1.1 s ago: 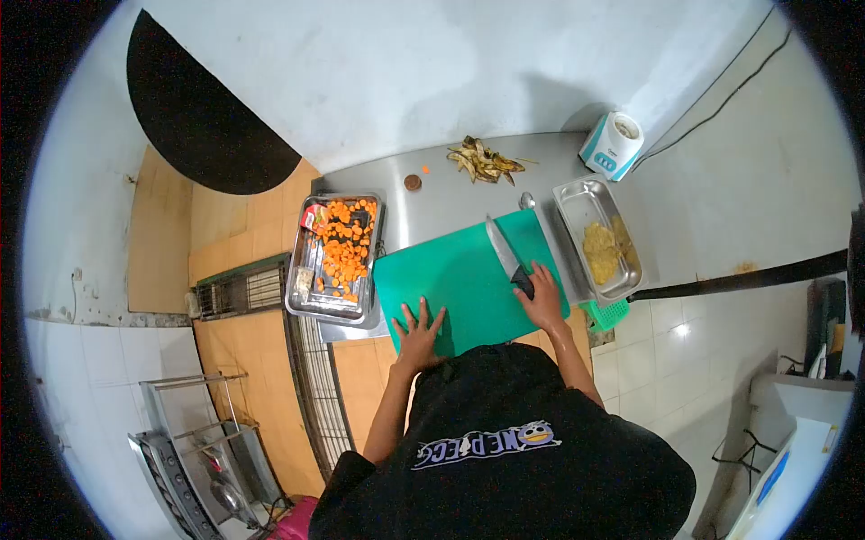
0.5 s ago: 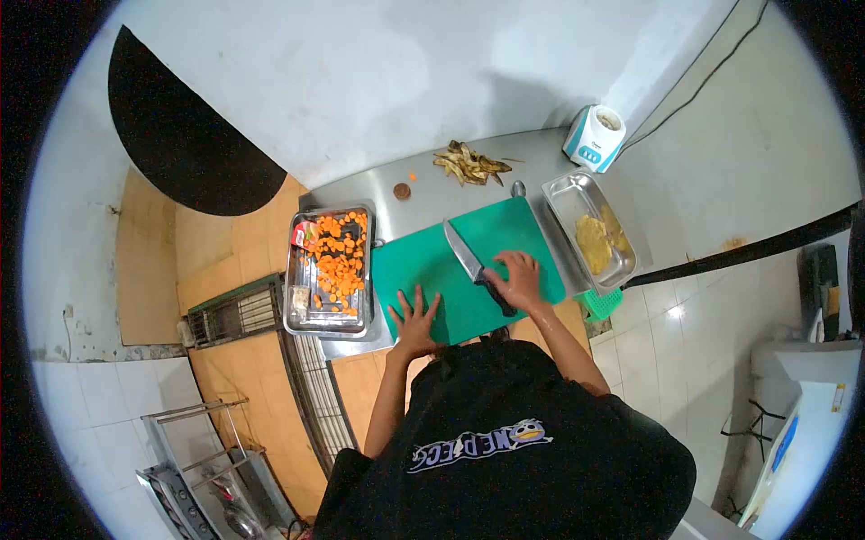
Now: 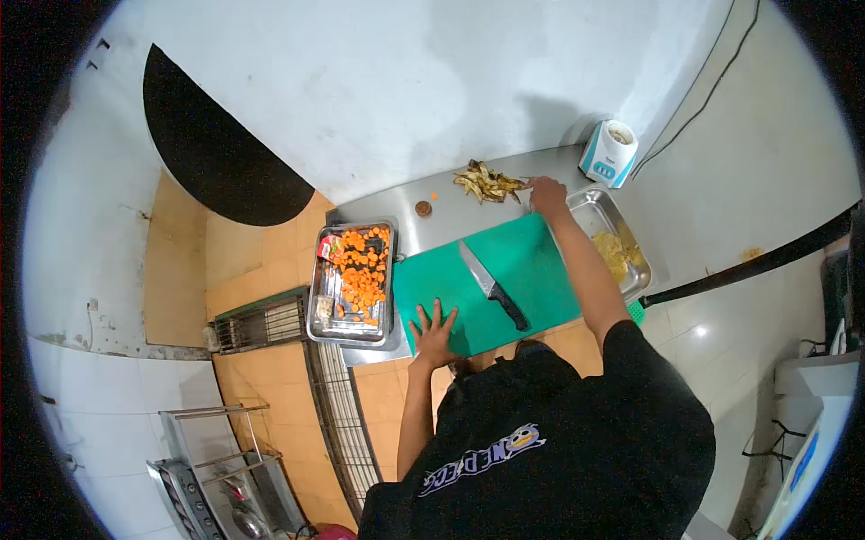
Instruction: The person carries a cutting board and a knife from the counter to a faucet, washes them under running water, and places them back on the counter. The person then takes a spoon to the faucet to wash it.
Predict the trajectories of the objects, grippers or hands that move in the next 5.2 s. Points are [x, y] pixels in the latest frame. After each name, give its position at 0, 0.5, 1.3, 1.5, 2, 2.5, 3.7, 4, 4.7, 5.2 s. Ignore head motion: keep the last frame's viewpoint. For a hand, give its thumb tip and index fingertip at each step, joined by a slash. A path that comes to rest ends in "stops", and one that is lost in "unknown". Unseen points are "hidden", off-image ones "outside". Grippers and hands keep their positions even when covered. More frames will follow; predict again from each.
metal spoon: [541, 221] [541, 221] [544, 209] [544, 204] [536, 162] [471, 300] [490, 294] [528, 274] [574, 243] [562, 233]
left hand: [459, 359]/[455, 310] [465, 353]/[458, 314] [523, 305]/[491, 294] [512, 310]/[482, 298] [492, 294]/[471, 287] [462, 318]/[463, 329] [497, 310]/[502, 319] [535, 293]/[540, 301] [569, 269]/[555, 241] [567, 276]/[551, 245]
right hand: [529, 192]/[528, 186] [539, 195]/[539, 195] [546, 197]/[543, 199] [549, 192]/[545, 194] [557, 130]/[560, 131] [495, 270]/[500, 265] [627, 203]/[617, 181] [563, 259]/[554, 259] [578, 242]/[578, 241] [572, 239]/[572, 225]

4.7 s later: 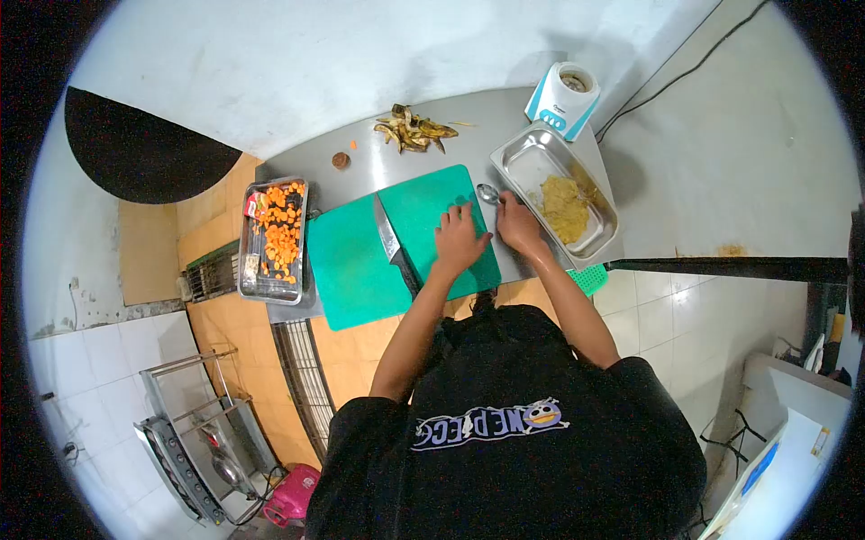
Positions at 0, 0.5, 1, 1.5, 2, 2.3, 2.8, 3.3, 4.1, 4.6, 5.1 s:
metal spoon: [500, 204] [488, 191] [491, 201] [494, 208] [548, 157] [569, 205] [546, 204] [365, 278] [225, 335] [198, 288] [160, 260]
steel tray of chopped carrots: [273, 240] [273, 240] [273, 240] [273, 240] [273, 240] [273, 240] [273, 240] [273, 240] [242, 257] [201, 237] [145, 233]
left hand: [487, 236]/[471, 202] [486, 243]/[468, 206] [484, 242]/[468, 205] [486, 243]/[468, 205] [487, 243]/[469, 206] [484, 243]/[469, 208] [485, 263]/[477, 238] [380, 298]/[388, 295] [236, 350]/[238, 345] [197, 302]/[204, 297] [159, 268]/[163, 271]
right hand: [502, 204]/[505, 202] [498, 200]/[500, 182] [494, 204]/[495, 193] [492, 206]/[490, 203] [547, 173]/[550, 156] [572, 216]/[576, 200] [545, 206]/[544, 194] [362, 279]/[362, 266] [269, 312]/[263, 293] [236, 268]/[233, 258] [142, 243]/[140, 239]

